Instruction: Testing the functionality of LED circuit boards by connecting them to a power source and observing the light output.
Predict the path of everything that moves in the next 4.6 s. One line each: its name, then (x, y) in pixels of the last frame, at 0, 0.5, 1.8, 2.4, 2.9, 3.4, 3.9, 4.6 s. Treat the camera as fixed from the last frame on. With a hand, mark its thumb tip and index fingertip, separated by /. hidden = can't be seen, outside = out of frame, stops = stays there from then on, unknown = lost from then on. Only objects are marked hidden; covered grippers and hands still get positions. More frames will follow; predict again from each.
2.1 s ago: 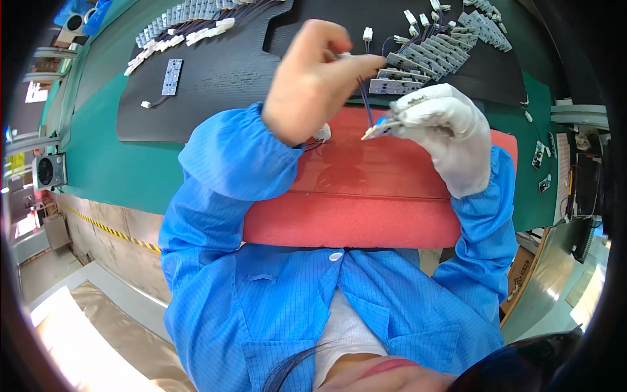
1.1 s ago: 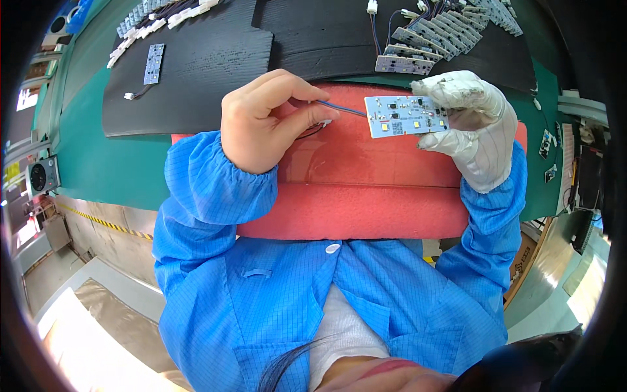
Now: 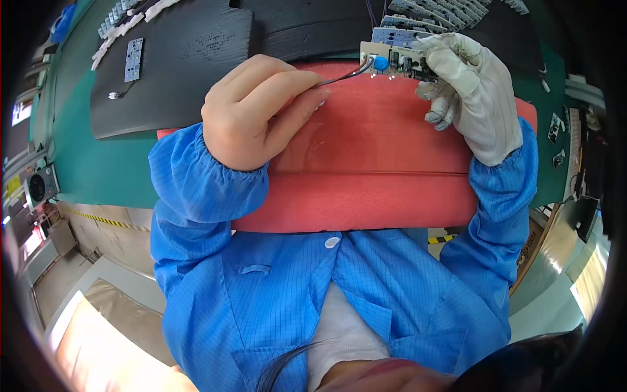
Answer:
LED circuit board with wire: (397, 61) (316, 44) (176, 50) (176, 50) (176, 50) (176, 50) (176, 50) (174, 74)
LED circuit board with wire: (398, 36) hidden (414, 101) (407, 70) (403, 62) (412, 62) (149, 38) (184, 55)
left hand: (317, 94)/(310, 82) (239, 94)/(239, 80) (304, 86)/(303, 74) (311, 94)/(309, 81) (314, 101)/(310, 79) (320, 99)/(314, 77) (209, 73)/(187, 69) (189, 117)/(189, 103)
right hand: (437, 52)/(417, 48) (405, 57)/(410, 26) (423, 150)/(422, 87) (445, 56)/(425, 50) (439, 45)/(422, 47) (462, 50)/(423, 44) (461, 41)/(419, 34) (449, 43)/(416, 37)

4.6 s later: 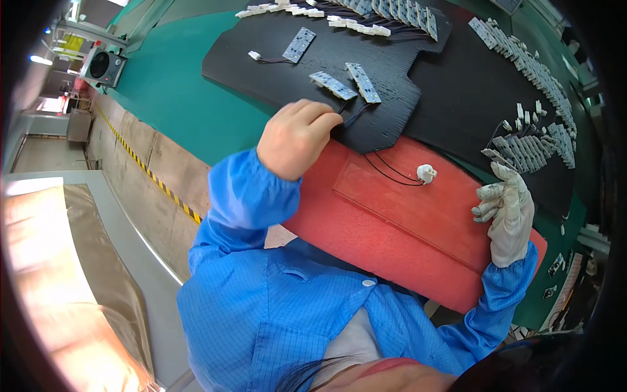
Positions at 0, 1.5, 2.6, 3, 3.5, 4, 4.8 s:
LED circuit board with wire: (333, 85) (290, 83) (266, 26) stops
LED circuit board with wire: (362, 83) (298, 76) (273, 30) stops
LED circuit board with wire: (498, 159) (498, 159) (498, 159) (459, 174) (496, 181) (478, 198) (473, 189)
left hand: (322, 125)/(333, 116) (290, 101)/(301, 70) (444, 93)/(456, 85) (425, 141)/(449, 136) (440, 147)/(448, 143) (421, 163)/(435, 160) (423, 177)/(433, 170)
right hand: (515, 180)/(495, 165) (511, 178)/(493, 166) (482, 147)/(501, 127) (467, 181)/(474, 160) (507, 178)/(502, 171) (479, 224)/(497, 192) (497, 180)/(482, 181)

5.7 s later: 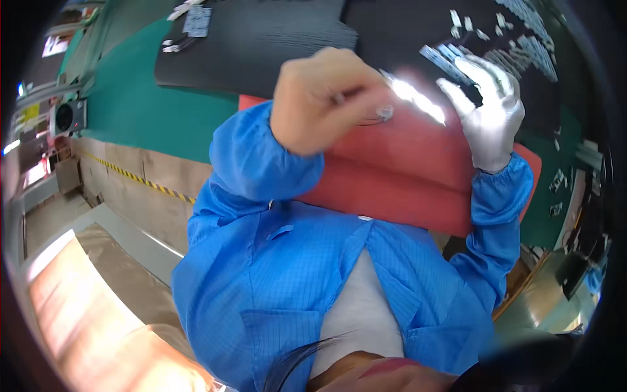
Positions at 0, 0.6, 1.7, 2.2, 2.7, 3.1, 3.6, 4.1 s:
LED circuit board with wire: (413, 96) (211, 24) stops
LED circuit board with wire: (443, 64) (410, 130) (446, 116) (441, 115) (444, 95) (369, 62) (279, 33) (219, 26)
LED circuit board with wire: (454, 64) (454, 64) (454, 64) (454, 64) (454, 64) (454, 64) (454, 64) (472, 111)
LED circuit board with wire: hidden (467, 62) (467, 62) (467, 62) (467, 62) (467, 62) (471, 87) (474, 120)
LED circuit board with wire: hidden (479, 61) (479, 61) (479, 61) (479, 61) (479, 61) (476, 89) (469, 125)
left hand: (368, 102)/(371, 96) (340, 92)/(353, 67) (388, 113)/(382, 101) (392, 118)/(399, 104) (393, 109)/(396, 99) (334, 67)/(333, 62) (240, 31)/(238, 25) (418, 97)/(432, 84)
right hand: (457, 81)/(465, 67) (435, 140)/(441, 124) (451, 139)/(461, 107) (466, 104)/(456, 100) (472, 101)/(458, 95) (484, 95)/(477, 79) (458, 76)/(464, 54) (488, 106)/(468, 86)

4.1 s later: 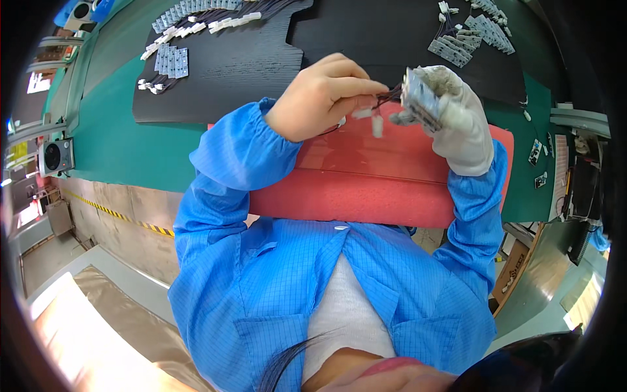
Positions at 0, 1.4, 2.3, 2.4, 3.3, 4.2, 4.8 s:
LED circuit board with wire: (421, 100) (384, 100) (389, 106) (378, 122) (190, 60) stops
LED circuit board with wire: (419, 106) (431, 144) (425, 144) (423, 150) (405, 112) (396, 99) (388, 92)
LED circuit board with wire: (416, 112) (416, 140) (410, 137) (410, 137) (406, 137) (427, 149) (422, 136)
left hand: (365, 98)/(377, 83) (333, 118)/(339, 110) (357, 123)/(357, 113) (336, 111)/(338, 107) (358, 127)/(367, 109) (336, 120)/(340, 111) (337, 120)/(337, 109)
right hand: (432, 90)/(412, 76) (408, 91)/(401, 126) (414, 97)/(392, 110) (415, 103)/(386, 107) (421, 117)/(392, 79) (417, 119)/(412, 106) (416, 99)/(404, 101)

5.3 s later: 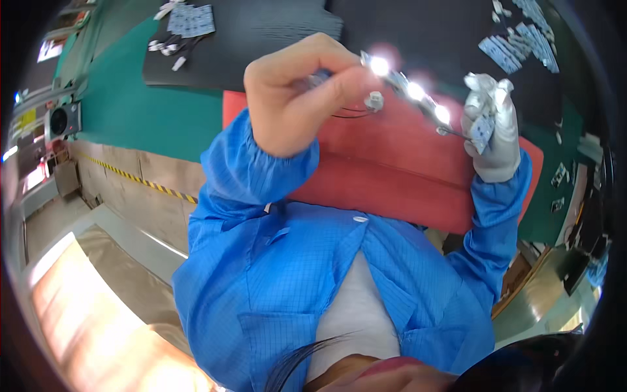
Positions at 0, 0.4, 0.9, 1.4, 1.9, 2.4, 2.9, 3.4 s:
LED circuit board with wire: (409, 90) (218, 24) (214, 18) stops
LED circuit board with wire: (481, 131) (477, 120) (473, 110) (443, 123) (443, 118) (436, 87) (447, 91) (237, 26)
left hand: (355, 81)/(354, 74) (211, 43)/(209, 38) (396, 102)/(400, 88) (375, 102)/(379, 89) (374, 104)/(377, 94) (377, 104)/(385, 81) (400, 114)/(399, 101) (223, 45)/(222, 38)
right hand: (505, 84)/(471, 72) (498, 92)/(473, 75) (484, 158)/(485, 110) (456, 146)/(461, 98) (461, 120)/(459, 87) (463, 82)/(449, 81) (482, 86)/(459, 82) (482, 74)/(485, 57)

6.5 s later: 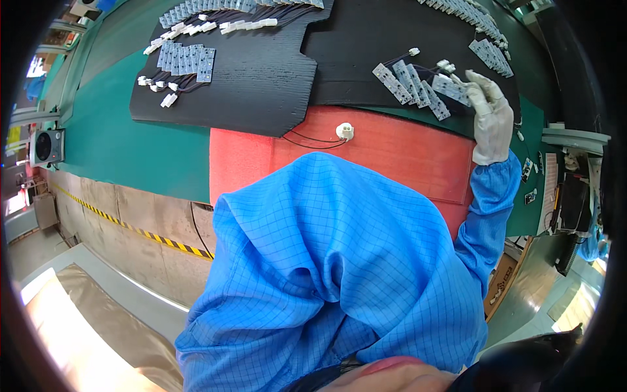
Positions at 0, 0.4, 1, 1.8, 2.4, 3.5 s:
LED circuit board with wire: (452, 89) (472, 93) (417, 112) (404, 119) (405, 110) (220, 62)
LED circuit board with wire: (392, 83) (392, 83) (392, 83) (392, 83) (392, 83) (394, 146)
right hand: (473, 89)/(467, 77) (483, 94)/(478, 81) (439, 100)/(419, 91) (426, 116)/(415, 116) (429, 111)/(420, 105) (415, 164)/(409, 137)

